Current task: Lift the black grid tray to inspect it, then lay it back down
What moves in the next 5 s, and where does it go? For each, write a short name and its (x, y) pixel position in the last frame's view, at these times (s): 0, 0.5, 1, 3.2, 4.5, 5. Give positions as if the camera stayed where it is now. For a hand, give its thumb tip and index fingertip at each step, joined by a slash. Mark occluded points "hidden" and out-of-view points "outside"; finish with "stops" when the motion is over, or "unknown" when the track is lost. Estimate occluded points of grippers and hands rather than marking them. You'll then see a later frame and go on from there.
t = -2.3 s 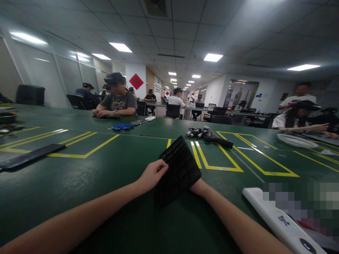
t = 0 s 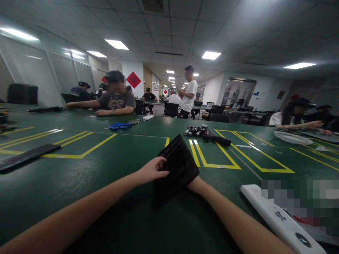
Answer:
black grid tray: (176, 171) (130, 142) hidden (110, 149) hidden hidden
small black plastic part: hidden (201, 155) (216, 160) (203, 157) hidden hidden
left hand: (168, 172)/(167, 163) (131, 145)/(121, 148) unknown
right hand: (174, 172)/(169, 165) (200, 158)/(201, 151) (197, 158)/(202, 150) (202, 159)/(204, 154) unknown

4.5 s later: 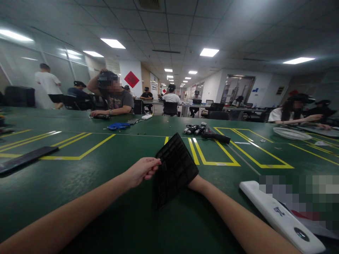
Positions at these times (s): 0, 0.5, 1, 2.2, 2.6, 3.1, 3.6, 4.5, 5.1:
black grid tray: hidden hidden (173, 171) (173, 170) (173, 171) (130, 142) (95, 152) stops
small black plastic part: hidden hidden hidden hidden hidden (197, 153) (205, 156) (206, 157) (209, 156)
small metal screw: (160, 163) hidden hidden hidden hidden hidden hidden (136, 159) hidden
left hand: (162, 162)/(159, 165) (164, 165)/(161, 166) (165, 164)/(162, 167) (162, 162)/(161, 163) (166, 172)/(164, 162) (131, 144)/(122, 148) (118, 145)/(122, 144) (172, 196)/(176, 180) (143, 159)/(141, 160)

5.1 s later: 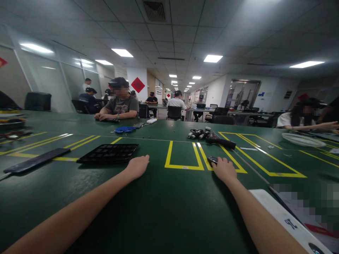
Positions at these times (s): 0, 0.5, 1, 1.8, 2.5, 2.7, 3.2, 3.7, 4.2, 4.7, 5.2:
black grid tray: (109, 154) (109, 154) (133, 160) (181, 173) (180, 174) stops
left hand: (149, 162)/(148, 163) (120, 143)/(117, 147) unknown
right hand: (213, 162)/(217, 161) (213, 162)/(218, 161) (207, 161)/(208, 157) (182, 179)/(178, 167) (179, 178)/(172, 175) (178, 177)/(171, 174) (177, 178)/(172, 175) (177, 177)/(172, 172) stops

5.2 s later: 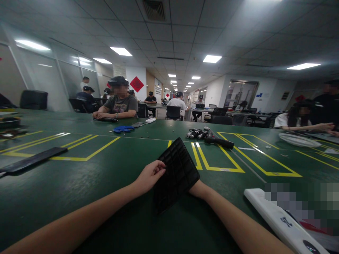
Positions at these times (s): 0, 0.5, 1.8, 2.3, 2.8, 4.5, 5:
black grid tray: (177, 175) (177, 175) (177, 174) (132, 145) (106, 154) (107, 155) (109, 155)
small black plastic part: hidden hidden hidden (205, 155) (213, 159) (211, 160) (211, 160)
left hand: (164, 170)/(166, 169) (164, 170)/(165, 171) (169, 178)/(167, 167) (131, 147)/(122, 150) (116, 147)/(117, 143) unknown
right hand: (175, 177)/(170, 171) (175, 177)/(170, 171) (176, 179)/(170, 168) (205, 157)/(207, 152) (208, 158)/(216, 151) (210, 162)/(213, 159) (210, 162)/(212, 158)

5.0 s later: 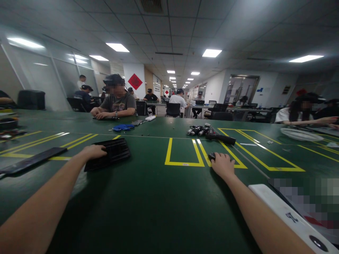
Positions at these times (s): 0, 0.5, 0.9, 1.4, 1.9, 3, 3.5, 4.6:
black grid tray: (108, 154) (125, 148) (178, 156) (186, 170) stops
small black plastic part: (213, 157) (204, 154) (190, 164) hidden hidden hidden hidden hidden
left hand: (106, 149)/(104, 149) (125, 149)/(116, 151) (172, 157)/(170, 156) (177, 170)/(174, 163) (161, 157)/(158, 161) (169, 169)/(174, 168) (173, 165)/(172, 165) (167, 160)/(166, 160)
right hand: (213, 159)/(214, 155) (204, 157)/(204, 149) (183, 169)/(181, 157) (182, 174)/(176, 162) (182, 171)/(176, 160) (181, 172)/(176, 158) (180, 172)/(175, 159) (181, 171)/(175, 163)

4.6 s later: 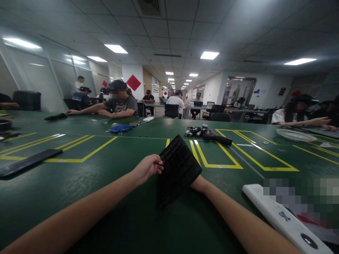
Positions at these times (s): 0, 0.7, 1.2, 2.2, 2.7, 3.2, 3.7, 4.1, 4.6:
black grid tray: (179, 170) (149, 145) (100, 154) (97, 154) (97, 154) (97, 154) (98, 154) (148, 147) (175, 171)
small black plastic part: hidden (193, 155) (210, 158) (215, 161) (209, 159) (208, 159) (209, 159) (187, 158) hidden
small metal screw: (160, 162) hidden hidden (145, 161) hidden hidden hidden hidden hidden
left hand: (163, 161)/(161, 162) (144, 148)/(138, 149) (110, 151)/(101, 155) (165, 172)/(167, 160) (161, 163)/(159, 159) (137, 147)/(137, 149) (108, 152)/(98, 154) (143, 150)/(138, 153) (167, 169)/(165, 165)
right hand: (176, 172)/(170, 164) (193, 160)/(190, 151) (210, 160)/(209, 154) (175, 169)/(176, 159) (209, 160)/(211, 156) (209, 161)/(212, 156) (210, 160)/(212, 157) (189, 161)/(189, 153) (175, 173)/(171, 164)

